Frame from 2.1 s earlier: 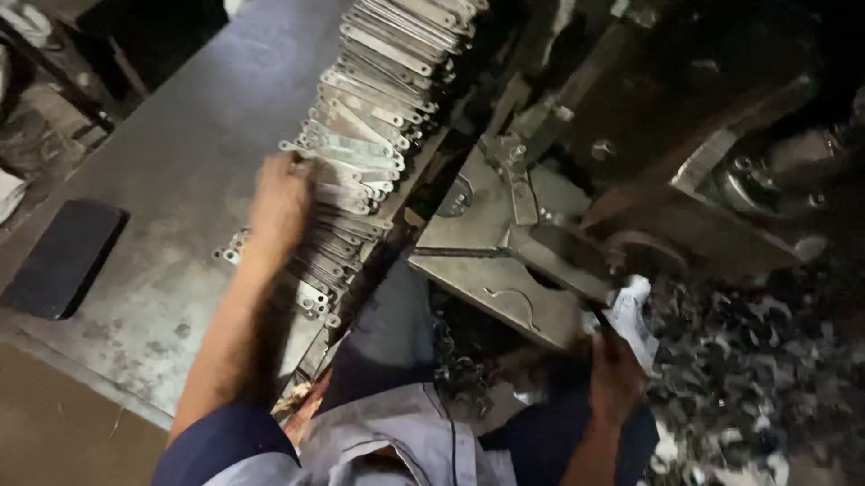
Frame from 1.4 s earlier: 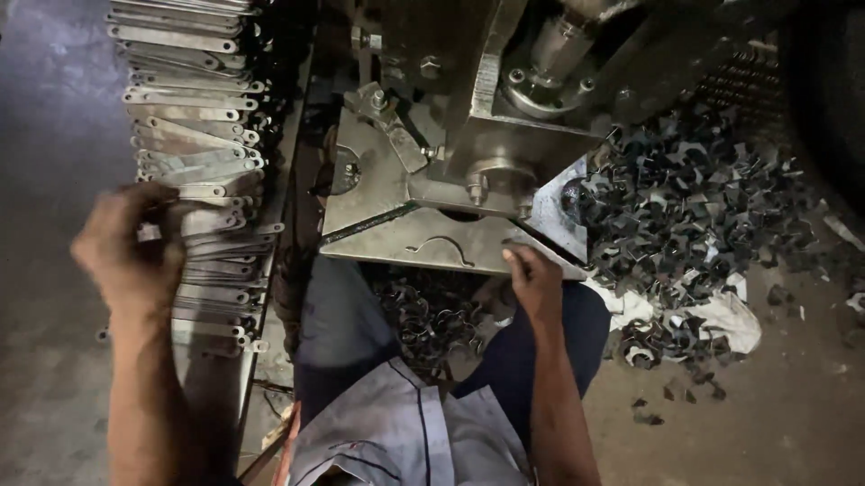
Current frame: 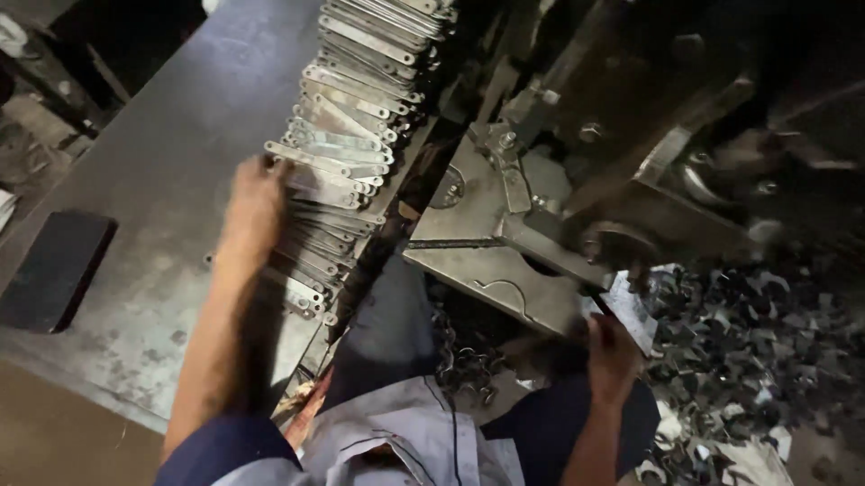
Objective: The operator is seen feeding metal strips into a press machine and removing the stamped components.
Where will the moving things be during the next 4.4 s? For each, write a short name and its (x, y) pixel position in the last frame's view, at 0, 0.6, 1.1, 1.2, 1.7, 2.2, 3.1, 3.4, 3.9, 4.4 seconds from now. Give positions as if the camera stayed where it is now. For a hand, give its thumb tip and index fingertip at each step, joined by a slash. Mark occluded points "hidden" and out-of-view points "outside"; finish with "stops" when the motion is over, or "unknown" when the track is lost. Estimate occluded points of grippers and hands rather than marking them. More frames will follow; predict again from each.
metal strip with holes: (584, 232) (587, 262) (519, 270) (519, 270) (519, 270) (519, 270) hidden hidden hidden hidden
metal strip with holes: (322, 182) (358, 178) (588, 232) (583, 240) (530, 266) stops
metal strip with holes: hidden hidden hidden hidden hidden (298, 169) (555, 243) (584, 234) (580, 209) (582, 226)
left hand: (280, 176)/(290, 162) (359, 188)/(369, 165) (547, 208)/(560, 203) (537, 225)/(556, 205) (362, 191)/(384, 157) (278, 174)/(282, 163) (547, 208)/(551, 203) (550, 218)/(559, 199) (502, 220)/(529, 184) (312, 171)/(306, 162)
right hand: (595, 321)/(597, 317) (576, 281)/(589, 270) (624, 266)/(627, 258) (625, 265)/(651, 255) (624, 324)/(626, 314) (605, 318)/(609, 315) (586, 284)/(570, 267) (632, 260)/(659, 256) (647, 262)/(673, 254) (609, 320)/(614, 314)

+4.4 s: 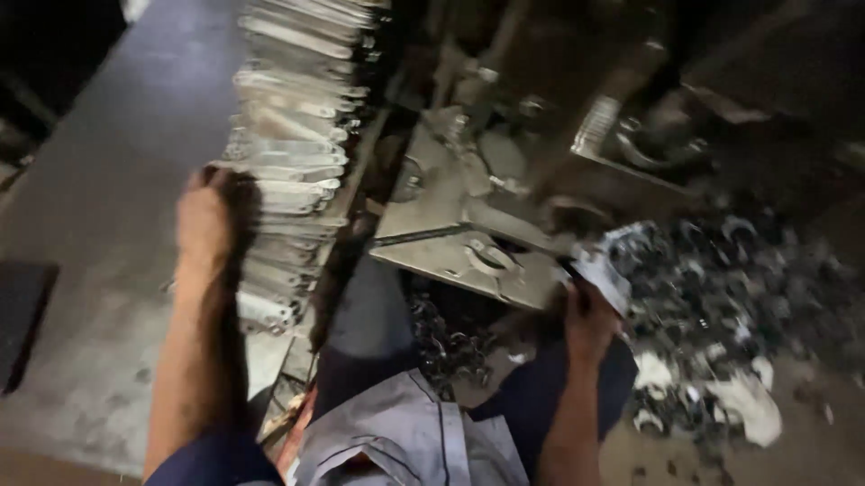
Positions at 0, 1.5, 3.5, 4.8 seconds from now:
metal strip with holes: (270, 173) (533, 192) hidden hidden
metal strip with holes: hidden hidden (527, 193) (513, 240)
left hand: (247, 186)/(241, 179) (483, 199)/(502, 169) (485, 204)/(490, 190) (401, 200)/(408, 185)
right hand: (573, 287)/(576, 281) (575, 227)/(594, 218) (581, 220)/(593, 210) (532, 253)/(541, 239)

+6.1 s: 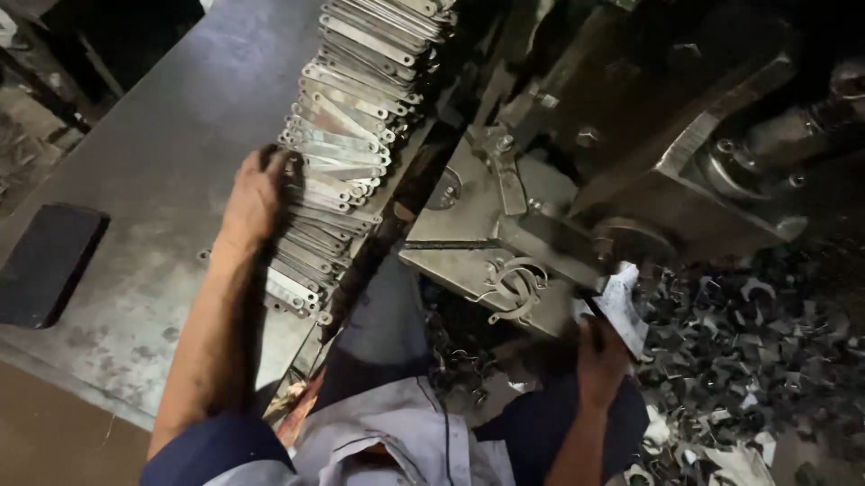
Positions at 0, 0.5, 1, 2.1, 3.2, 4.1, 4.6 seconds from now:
metal strip with holes: (322, 186) (338, 183) (530, 254) (580, 231) hidden hidden hidden
metal strip with holes: hidden hidden hidden (313, 197) (583, 241) (578, 230) (578, 230)
metal strip with holes: hidden hidden hidden hidden hidden (319, 193) (346, 186)
left hand: (283, 170)/(283, 160) (313, 171)/(318, 163) (519, 217)/(520, 209) (263, 189)/(270, 170) (550, 219)/(555, 212) (262, 193)/(269, 188) (314, 176)/(322, 164)
right hand: (587, 325)/(594, 320) (584, 324)/(590, 319) (554, 268)/(571, 254) (592, 319)/(597, 314) (620, 273)/(638, 265) (601, 316)/(608, 316) (565, 281)/(579, 268)

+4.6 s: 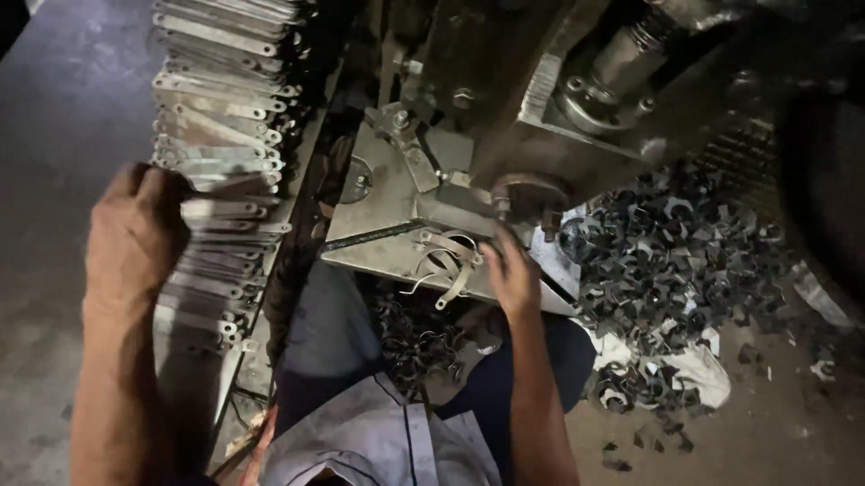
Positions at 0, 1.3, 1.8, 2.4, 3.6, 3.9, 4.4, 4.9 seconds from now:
metal strip with holes: (210, 208) (489, 186) (489, 186) (484, 211) hidden hidden hidden hidden
metal strip with holes: hidden hidden (187, 218) (457, 224) (479, 190) (479, 190) (479, 190) (452, 240)
metal strip with holes: hidden hidden hidden hidden hidden hidden (208, 209) (304, 220)
left hand: (177, 204)/(184, 188) (206, 240)/(213, 202) (159, 225)/(160, 216) (417, 194)/(424, 183) (141, 233)/(150, 229) (149, 221)/(159, 219) (133, 222)/(134, 212) (282, 221)/(295, 195)
right hand: (483, 246)/(493, 230) (545, 278)/(546, 275) (534, 268)/(534, 265) (500, 230)/(498, 208) (525, 275)/(530, 272) (526, 275)/(528, 270) (507, 272)/(509, 261) (469, 244)/(469, 229)

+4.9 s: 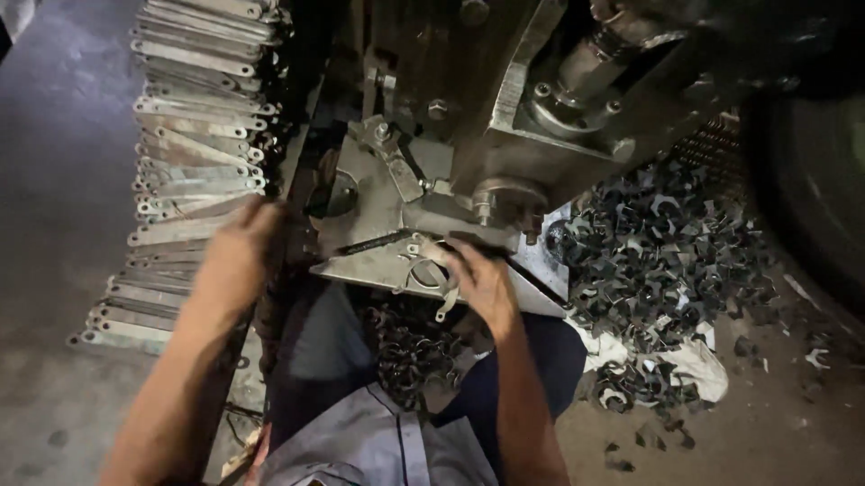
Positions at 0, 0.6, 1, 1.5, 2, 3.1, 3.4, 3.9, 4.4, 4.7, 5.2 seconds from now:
metal strip with holes: (291, 236) (466, 215) (479, 205) (484, 207) (479, 193) hidden hidden hidden hidden hidden hidden
metal strip with holes: hidden hidden hidden hidden (191, 223) (468, 204) (469, 207) (475, 194) (475, 194) (462, 243) hidden
metal strip with holes: hidden hidden hidden hidden hidden hidden hidden (192, 226) (211, 214) (408, 261) (488, 206)
left hand: (267, 237)/(279, 211) (437, 198)/(442, 189) (431, 200)/(442, 183) (426, 210)/(433, 189) (147, 235)/(148, 220) (431, 191)/(441, 187) (431, 202)/(431, 191) (150, 262)/(146, 228) (169, 234)/(169, 228) (389, 236)/(396, 220) (440, 206)/(450, 189)
right hand: (456, 254)/(455, 240) (510, 245)/(504, 243) (522, 224)/(539, 215) (531, 224)/(551, 211) (540, 282)/(538, 278) (514, 239)/(511, 230) (514, 223)/(547, 210) (542, 282)/(544, 278) (512, 283)/(515, 281) (471, 243)/(491, 233) (527, 230)/(549, 215)

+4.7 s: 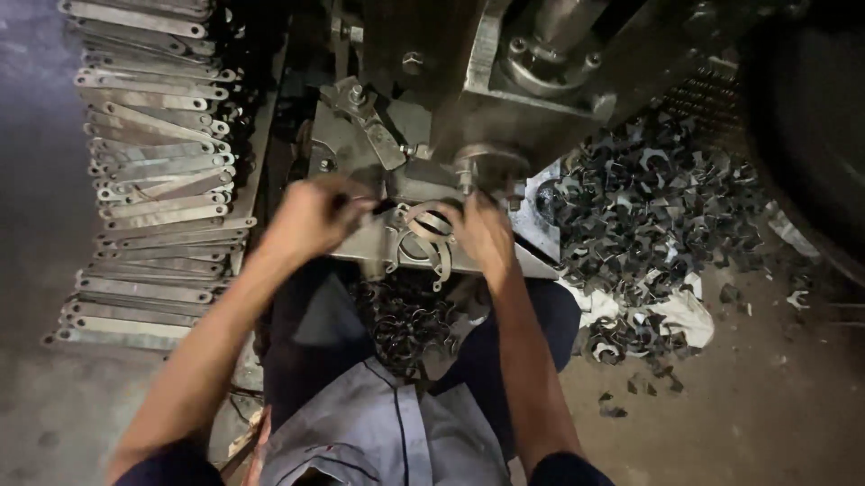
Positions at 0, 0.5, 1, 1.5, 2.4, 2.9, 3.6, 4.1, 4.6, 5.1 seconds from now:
metal strip with holes: (372, 243) (459, 171) (433, 159) (433, 159) hidden hidden hidden hidden hidden hidden
metal strip with holes: hidden hidden hidden (132, 235) (454, 171) (444, 161) (444, 161) (431, 168) hidden hidden
metal strip with holes: hidden hidden hidden hidden hidden (172, 227) (169, 214) (161, 213) (162, 243) (169, 259)
bunch of curved metal clamps: (426, 240) (426, 240) (426, 240) (426, 240) (426, 240) (426, 240) (426, 240) (426, 240) (398, 250) (397, 338)
left hand: (356, 212)/(362, 194) (410, 173)/(419, 154) (257, 213)/(261, 183) (68, 227)/(81, 215) (413, 172)/(415, 157) (142, 235)/(130, 201) (128, 217)/(131, 197) (129, 239)/(115, 205) (100, 231)/(106, 234) (101, 225)/(110, 225)
right hand: (448, 210)/(467, 198) (505, 190)/(528, 173) (530, 237)/(532, 229) (488, 252)/(494, 249) (510, 191)/(531, 177) (510, 246)/(514, 239) (465, 255)/(466, 245) (440, 194)/(443, 183) (392, 261)/(404, 225) (397, 336)/(394, 321)

